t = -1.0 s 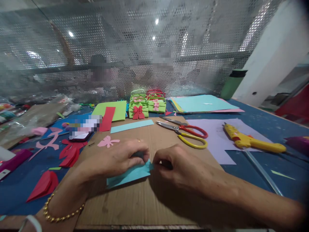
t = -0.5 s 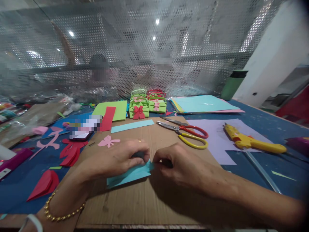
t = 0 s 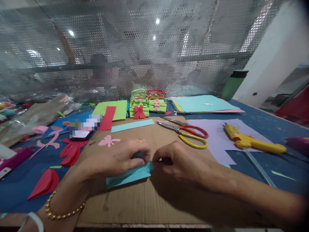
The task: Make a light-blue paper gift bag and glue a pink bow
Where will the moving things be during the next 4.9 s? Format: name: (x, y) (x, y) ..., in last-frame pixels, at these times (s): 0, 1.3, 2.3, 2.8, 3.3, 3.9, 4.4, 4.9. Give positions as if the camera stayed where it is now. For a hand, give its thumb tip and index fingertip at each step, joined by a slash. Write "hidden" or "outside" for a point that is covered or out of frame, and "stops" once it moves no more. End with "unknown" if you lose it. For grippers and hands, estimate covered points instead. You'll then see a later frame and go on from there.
light-blue paper bag: (130, 173) (130, 175) (128, 156) (140, 174) (141, 170) (140, 167) (142, 158) (146, 163)
narrow light-blue paper strip: hidden hidden (158, 93) (182, 92) (187, 99) (177, 97) (159, 93) (153, 99)
left hand: (143, 161)/(145, 164) (144, 162)/(145, 166) (141, 134)/(143, 124) (157, 148)/(158, 138) (157, 148)/(158, 138) (156, 144)/(156, 135) (151, 136)/(149, 126) (158, 145)/(155, 131)
right hand: (164, 164)/(157, 171) (163, 165)/(156, 172) (173, 137)/(173, 152) (158, 142)/(165, 149) (161, 142)/(170, 153) (158, 138)/(165, 150) (154, 147)/(153, 151) (156, 148)/(156, 153)

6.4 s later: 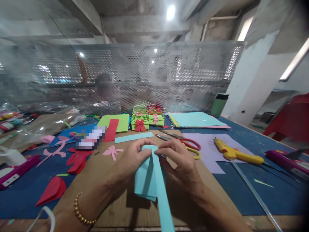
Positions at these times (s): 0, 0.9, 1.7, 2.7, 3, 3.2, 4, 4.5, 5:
light-blue paper bag: (146, 173) (147, 171) (140, 150) (141, 148) (141, 149) (141, 150) (153, 182) (147, 162) (151, 162)
narrow light-blue paper strip: (164, 206) (144, 206) (152, 192) (158, 184) (158, 188) (159, 187) (188, 191) (167, 139) (170, 132)
left hand: (156, 152)/(156, 146) (156, 150)/(153, 140) (141, 133)/(136, 128) (141, 132)/(134, 127) (142, 133)/(135, 127) (143, 134)/(135, 127) (153, 175)/(162, 166) (152, 154)/(148, 156) (159, 151)/(156, 151)
right hand: (162, 154)/(155, 155) (162, 156)/(154, 155) (148, 167)/(153, 179) (150, 163)/(158, 167) (148, 163)/(151, 170) (148, 163)/(152, 170) (166, 179)/(174, 181) (174, 128)/(173, 131) (155, 147)/(152, 149)

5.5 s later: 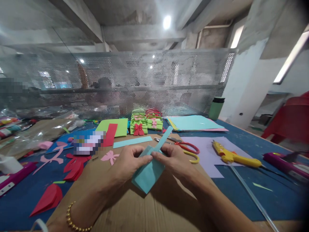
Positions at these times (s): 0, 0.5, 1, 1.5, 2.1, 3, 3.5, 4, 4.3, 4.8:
light-blue paper bag: (148, 171) (150, 183) (144, 192) (146, 166) (144, 166) (150, 153) (145, 152) (144, 155) (142, 150) (141, 146)
narrow light-blue paper strip: (165, 137) (170, 142) (184, 153) (172, 136) (162, 132) (174, 148) (162, 143) (157, 138) (160, 134) (158, 130)
red and yellow scissors: (182, 148) (182, 148) (182, 148) (182, 148) (182, 148) (182, 148) (182, 148) (182, 148) (178, 148) (192, 141)
left hand: (156, 157)/(153, 159) (154, 168)/(156, 168) (151, 182)/(152, 175) (152, 152)/(157, 158) (156, 155)/(152, 156) (151, 153)/(155, 155) (145, 155)/(151, 152) (148, 153)/(150, 148) (147, 150)/(151, 152) (145, 143)/(148, 145)
right hand: (151, 153)/(149, 155) (162, 148)/(155, 146) (157, 176)/(147, 172) (155, 158)/(152, 155) (163, 143)/(162, 146) (165, 152)/(159, 155) (209, 192)/(199, 192) (213, 156)/(208, 159) (186, 153)/(180, 149) (188, 149)/(179, 139)

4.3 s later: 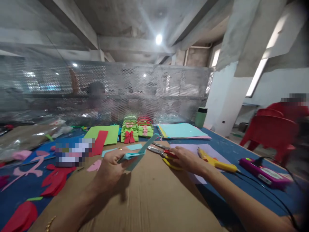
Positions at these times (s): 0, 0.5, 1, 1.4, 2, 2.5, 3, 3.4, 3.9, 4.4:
light-blue paper bag: (130, 158) (130, 153) (132, 156) (135, 162) (135, 163) (135, 164) (141, 162) (145, 168) (144, 171) (144, 173)
narrow light-blue paper strip: (150, 142) (148, 138) (150, 138) (158, 147) (158, 146) (156, 144) (163, 152) stops
red and yellow scissors: (166, 155) (176, 148) (173, 159) (167, 164) (167, 166) (168, 166) (171, 163) (194, 165) stops
left hand: (136, 158)/(140, 160) (134, 151)/(137, 153) (137, 154)/(136, 158) (142, 160)/(140, 168) (142, 159)/(140, 168) (142, 161)/(140, 168) (134, 159)/(144, 164) (140, 166)/(148, 168) (140, 166)/(146, 172) (138, 165)/(145, 173)
right hand: (174, 160)/(169, 156) (174, 156)/(167, 146) (171, 174)/(166, 159) (167, 184)/(162, 165) (165, 181)/(165, 172) (165, 180)/(164, 173) (173, 163)/(174, 164) (166, 162)/(161, 165) (157, 168)/(159, 180) (157, 171)/(156, 182)

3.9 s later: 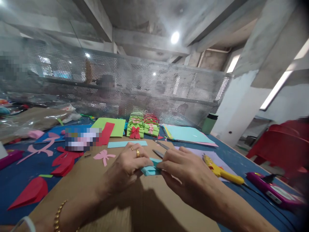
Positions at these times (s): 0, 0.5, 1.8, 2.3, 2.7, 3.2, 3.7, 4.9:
light-blue paper bag: (151, 168) (150, 170) (163, 168) (167, 163) (167, 164) (165, 163) hidden (163, 152)
left hand: (148, 162)/(153, 169) (145, 162)/(152, 170) (168, 168)/(172, 164) (167, 160)/(170, 168) (165, 158)/(167, 166) (162, 162)/(162, 166) (164, 155)/(165, 161) (156, 143)/(153, 144)
right hand: (165, 168)/(167, 180) (164, 170)/(162, 181) (171, 169)/(162, 171) (174, 168)/(163, 161) (171, 166)/(165, 167) (169, 163)/(166, 165) (169, 162)/(165, 161) (226, 161)/(226, 167)

